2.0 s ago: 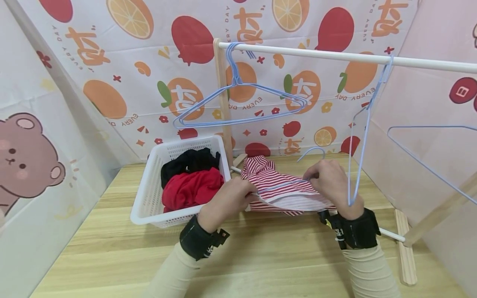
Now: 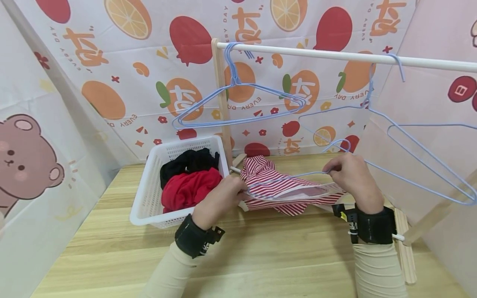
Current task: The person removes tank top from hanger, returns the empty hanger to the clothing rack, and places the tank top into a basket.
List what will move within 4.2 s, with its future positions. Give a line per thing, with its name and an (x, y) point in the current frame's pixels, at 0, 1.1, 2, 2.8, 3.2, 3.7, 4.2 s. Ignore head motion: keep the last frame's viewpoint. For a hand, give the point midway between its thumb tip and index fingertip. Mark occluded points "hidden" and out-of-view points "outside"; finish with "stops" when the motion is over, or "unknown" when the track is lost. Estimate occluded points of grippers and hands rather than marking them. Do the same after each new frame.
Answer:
light blue wire hanger: (322, 181) (310, 190) (295, 197) (286, 202) (285, 202) (288, 199) (296, 192)
left hand: (239, 199) (239, 201) (243, 203) (246, 206) (246, 210) (246, 213) (250, 217)
right hand: (315, 173) (305, 178) (293, 182) (284, 186) (284, 185) (285, 183) (289, 177)

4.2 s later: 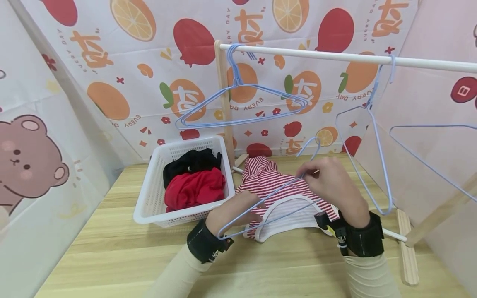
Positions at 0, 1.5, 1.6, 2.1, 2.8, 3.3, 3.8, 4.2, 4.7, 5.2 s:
light blue wire hanger: (297, 191) (310, 177) (310, 176) (313, 168) (304, 153) (302, 137) (305, 128) (306, 119) (307, 109) (303, 99)
left hand: (251, 217) (195, 213) (189, 213) (167, 213) (157, 217) stops
right hand: (291, 177) (307, 162) (307, 162) (310, 153) (299, 137) (295, 121) (297, 110) (298, 100) (298, 88) (294, 83)

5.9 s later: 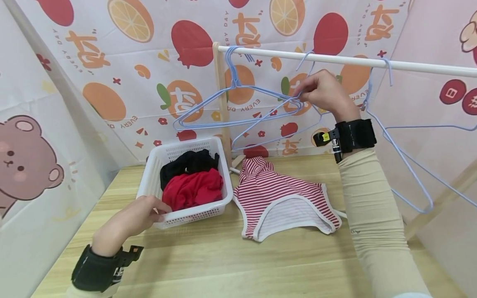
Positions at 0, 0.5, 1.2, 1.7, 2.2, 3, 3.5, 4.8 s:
right hand: (285, 95) (286, 96) (289, 93) (292, 109) (290, 136) (275, 164) (267, 171) (257, 173)

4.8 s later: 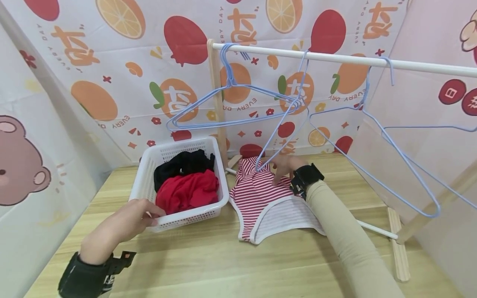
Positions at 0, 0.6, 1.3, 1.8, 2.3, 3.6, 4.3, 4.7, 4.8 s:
red and white striped tank top: (272, 199) (272, 198) (272, 197) (271, 196) (271, 195) (270, 191) (268, 189) (265, 188) (265, 187)
right hand: (254, 173) (251, 180) (255, 182) (260, 184) (260, 180) (255, 171) (254, 170) (251, 169) (250, 168)

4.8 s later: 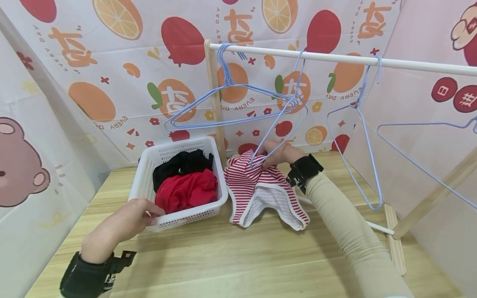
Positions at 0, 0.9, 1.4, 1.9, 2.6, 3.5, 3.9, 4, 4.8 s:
red and white striped tank top: (262, 185) (259, 180) (258, 177) (257, 174) (252, 172) (245, 169) (238, 167) (238, 167) (231, 166)
right hand: (248, 167) (248, 160) (249, 155) (248, 151) (240, 150) (234, 151) (225, 149) (224, 148) (212, 146)

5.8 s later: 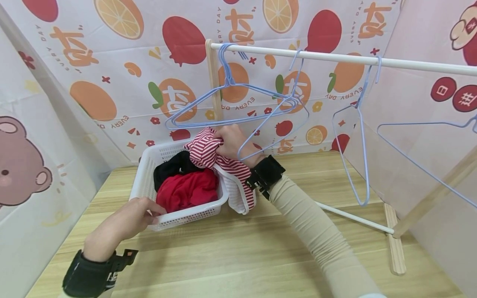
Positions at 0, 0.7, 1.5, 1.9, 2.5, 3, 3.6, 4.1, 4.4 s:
red and white striped tank top: (221, 163) (214, 161) (205, 160) (202, 160) (197, 159) (189, 157) (182, 154) (177, 150) (173, 148)
right hand: (202, 145) (196, 144) (188, 145) (185, 145) (180, 141) (174, 139) (167, 133) (166, 128) (164, 124)

